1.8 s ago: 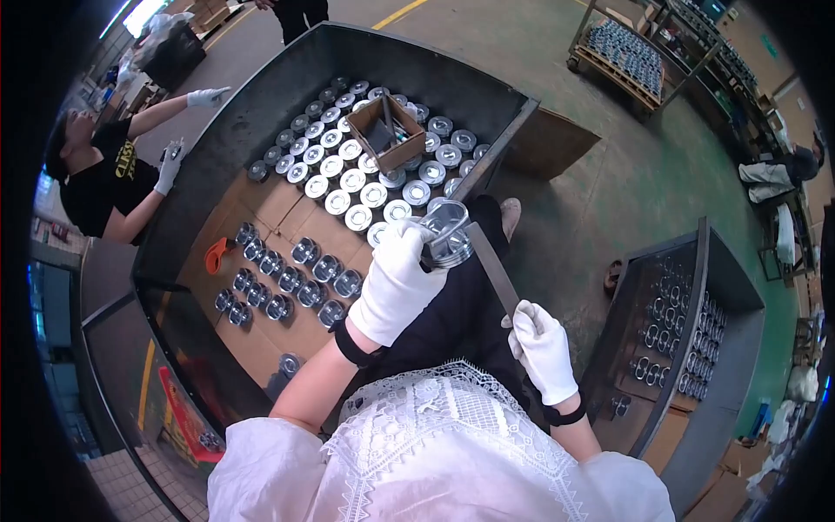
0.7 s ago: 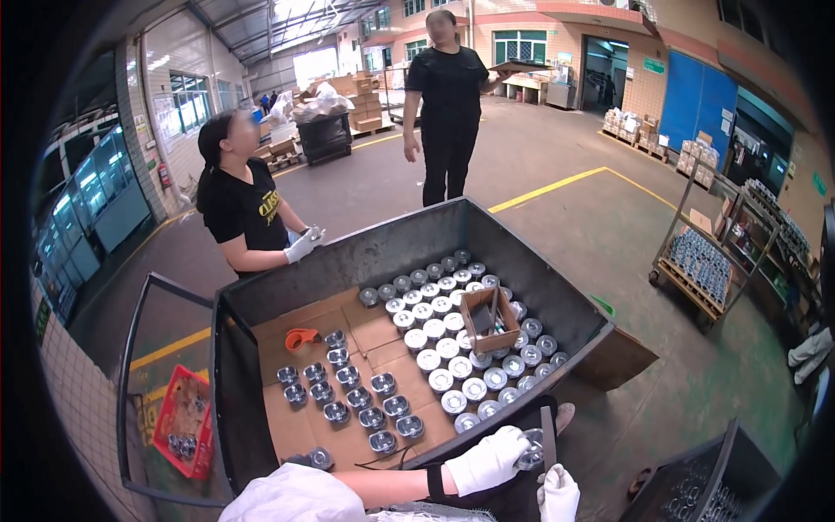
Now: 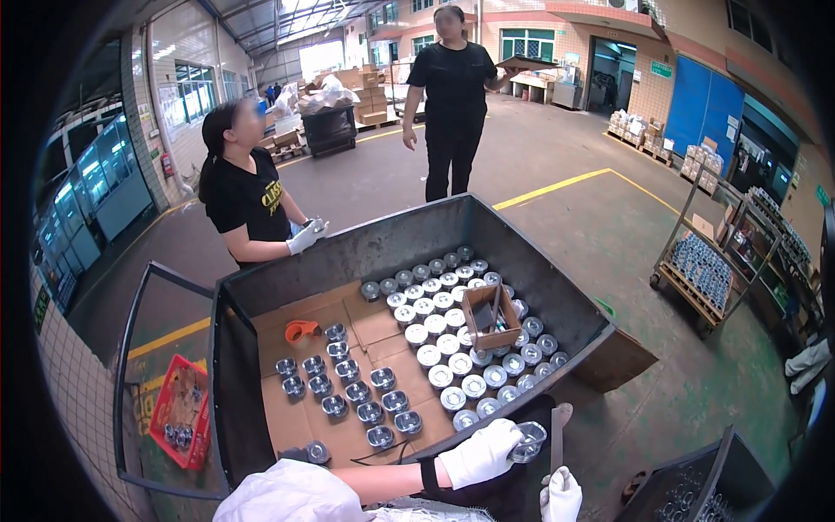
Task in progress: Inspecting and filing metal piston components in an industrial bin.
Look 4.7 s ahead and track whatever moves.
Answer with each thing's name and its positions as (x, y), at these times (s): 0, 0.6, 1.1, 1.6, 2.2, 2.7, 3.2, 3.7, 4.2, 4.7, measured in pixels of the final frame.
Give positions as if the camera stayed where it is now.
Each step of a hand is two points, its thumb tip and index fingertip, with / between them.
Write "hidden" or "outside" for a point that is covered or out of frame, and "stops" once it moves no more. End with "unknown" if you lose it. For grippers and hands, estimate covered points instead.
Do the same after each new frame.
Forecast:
silver metal piston: (527, 442) (526, 442) (526, 443) (509, 359) (513, 398) (511, 422) (454, 311) (464, 335) (521, 387) (509, 395)
long flat metal file: (557, 446) (555, 446) (553, 446) (550, 372) (546, 428) (543, 447) (542, 382) (520, 401) (555, 435) (568, 441)
left hand: (508, 454)/(517, 440) (507, 453)/(516, 440) (507, 454)/(516, 441) (500, 371)/(497, 359) (504, 412)/(504, 395) (502, 430)/(501, 417) (447, 327)/(442, 306) (454, 350)/(452, 329) (514, 397)/(515, 376) (502, 407)/(505, 386)
right hand: (554, 472)/(544, 480) (554, 471)/(543, 482) (554, 472)/(543, 481) (553, 411)/(545, 414) (544, 463)/(544, 463) (544, 473)/(533, 481) (534, 415)/(528, 421) (509, 426)/(514, 423) (545, 464)/(543, 457) (546, 468)/(560, 456)

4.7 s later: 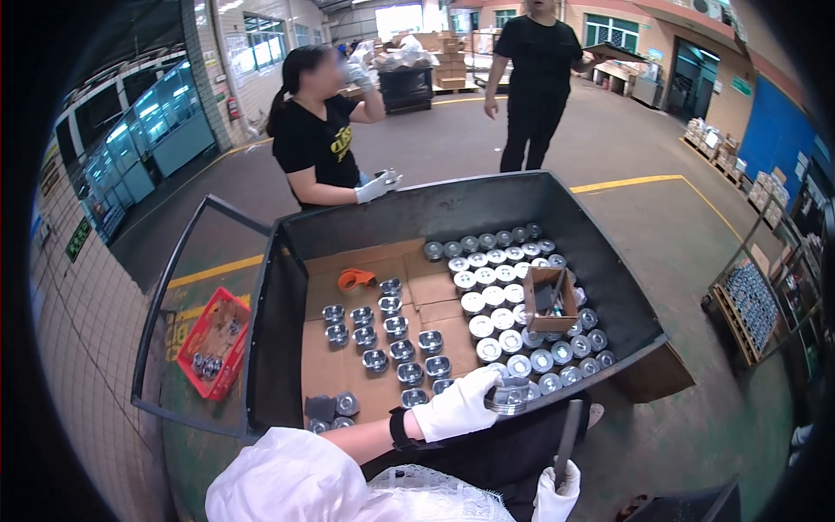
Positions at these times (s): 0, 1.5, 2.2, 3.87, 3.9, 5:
silver metal piston: (509, 395) (502, 406) (500, 406) (500, 410) (500, 411) (533, 425)
long flat metal file: (568, 441) (535, 449) (534, 450) (532, 453) (533, 454) (539, 457)
left hand: (502, 407)/(505, 386) (494, 416)/(496, 395) (494, 415)/(497, 395) (494, 418)/(496, 400) (494, 419)/(496, 400) (513, 436)/(530, 423)
right hand: (546, 468)/(560, 457) (521, 478)/(527, 466) (522, 478)/(529, 466) (519, 480)/(526, 469) (519, 480)/(526, 469) (529, 496)/(554, 471)

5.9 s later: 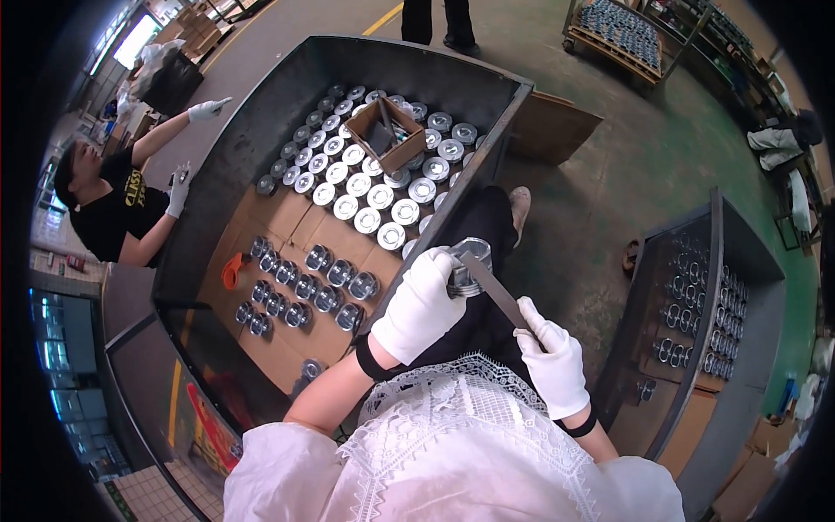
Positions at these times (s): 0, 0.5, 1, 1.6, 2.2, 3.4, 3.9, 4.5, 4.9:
silver metal piston: (468, 266) (480, 276) (466, 267) (472, 275) (463, 279) (473, 256) (453, 260) (447, 261) (466, 253)
long flat metal file: (497, 294) (501, 251) (501, 292) (536, 241) (522, 260) (507, 281) (508, 284) (497, 280) (504, 268)
left hand: (456, 283)/(457, 263) (463, 289)/(464, 267) (453, 284)/(453, 264) (459, 286)/(461, 267) (451, 298)/(450, 272) (458, 275)/(461, 253) (442, 273)/(439, 260) (438, 274)/(436, 258) (450, 271)/(449, 249)
right hand: (517, 332)/(521, 301) (514, 296)/(523, 262) (519, 334)/(523, 301) (535, 287)/(546, 256) (513, 302)/(527, 262) (527, 327)/(534, 292) (502, 318)/(513, 281) (497, 320)/(506, 283) (523, 320)/(530, 281)

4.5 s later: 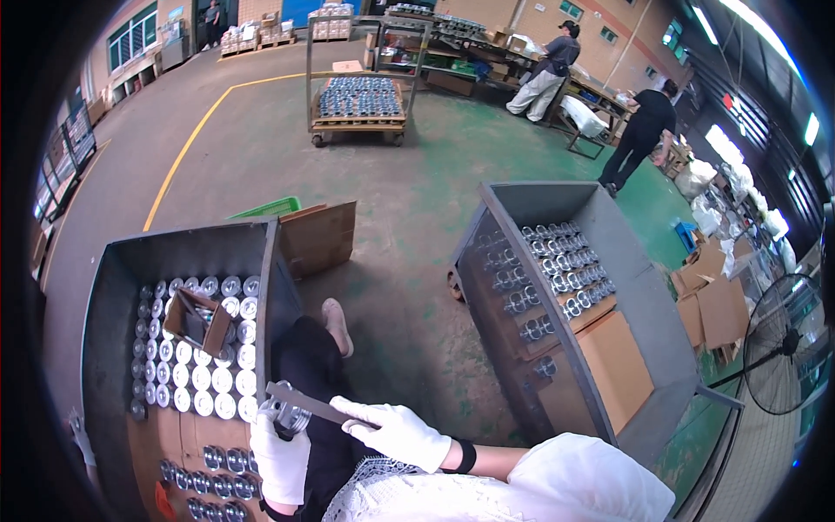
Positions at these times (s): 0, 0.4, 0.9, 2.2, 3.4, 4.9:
silver metal piston: (288, 408) (294, 396) (285, 402) (277, 404) (239, 450) (320, 404)
long flat metal file: (316, 407) (328, 389) (321, 410) (292, 408) (194, 332) (194, 332)
left hand: (290, 422)/(278, 412) (294, 416)/(280, 401) (292, 420)/(278, 409) (284, 423)/(271, 411) (250, 464)/(234, 456) (327, 417)/(297, 407)
right hand: (351, 429)/(335, 399) (371, 415)/(353, 385) (368, 429)/(345, 404) (335, 426)/(315, 403) (225, 365)/(220, 347) (335, 392)/(310, 403)

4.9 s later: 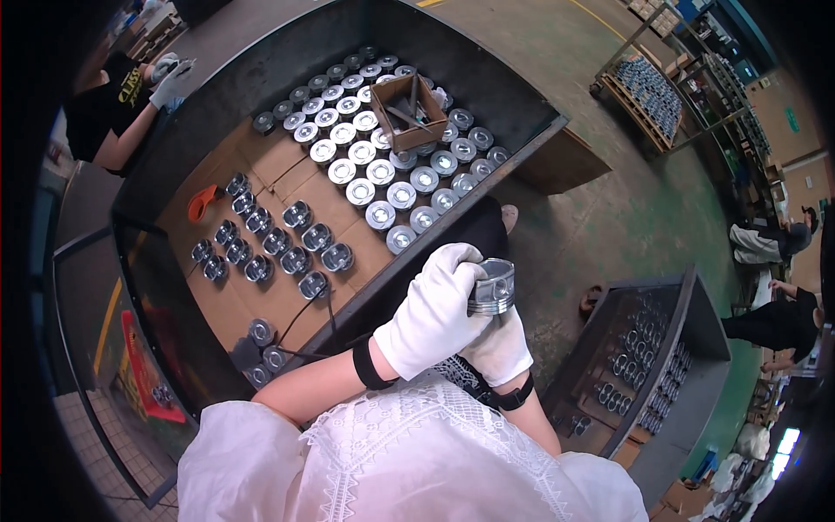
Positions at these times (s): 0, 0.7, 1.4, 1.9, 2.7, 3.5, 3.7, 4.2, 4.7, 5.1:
silver metal piston: (489, 288) (478, 278) (485, 281) (475, 278) (319, 257) (342, 247) (347, 252) (351, 261) (455, 290) (463, 326)
long flat metal file: (406, 119) (406, 119) (406, 119) (406, 119) (397, 128) (412, 106) (420, 104) (500, 133) (494, 333) (444, 267)
left hand: (485, 304)/(481, 274) (482, 285)/(473, 259) (484, 296)/(475, 265) (465, 292)/(458, 269) (328, 282)/(312, 242) (343, 280)/(337, 243) (350, 282)/(341, 242) (361, 291)/(343, 231) (420, 298)/(447, 250) (451, 355)/(465, 285)
right hand: (501, 290)/(478, 277) (509, 289)/(502, 267) (516, 280)/(484, 266) (505, 288)/(486, 273) (388, 132)/(410, 140) (420, 123)/(420, 127) (417, 129)/(424, 133) (528, 265)/(527, 273) (504, 382)/(514, 389) (454, 347)/(446, 334)

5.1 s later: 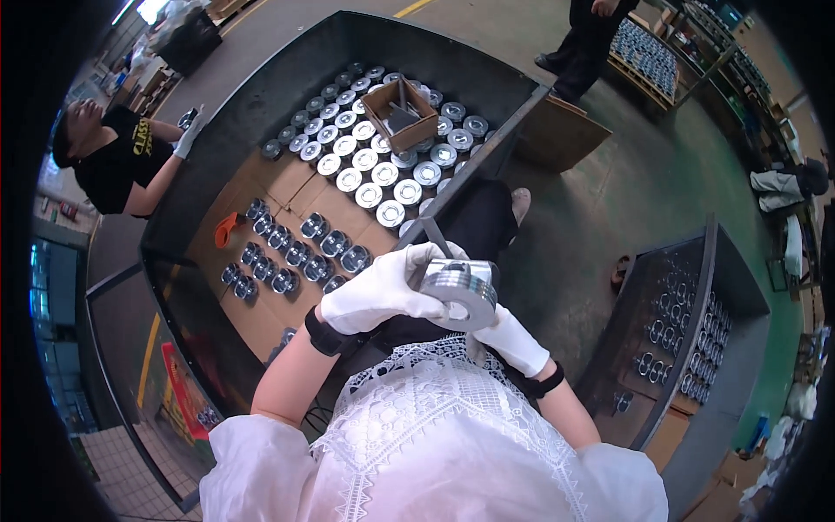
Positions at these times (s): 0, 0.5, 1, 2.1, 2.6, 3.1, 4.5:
silver metal piston: (459, 292) (447, 267) (463, 287) (463, 296) (457, 292) (456, 294) (371, 231)
long flat metal file: (440, 243) (518, 262) (495, 265) (470, 247) (474, 250) (470, 246) (393, 119)
left hand: (445, 319)/(460, 256) (447, 289)/(436, 265) (453, 310)/(452, 282) (457, 322)/(458, 293) (458, 320)/(455, 279) (452, 322)/(450, 286) (384, 254)/(365, 221)
right hand: (466, 324)/(459, 313) (548, 316)/(554, 284) (535, 310)/(536, 287) (515, 288)/(516, 269) (518, 290)/(519, 269) (520, 284)/(518, 265) (418, 120)/(417, 119)

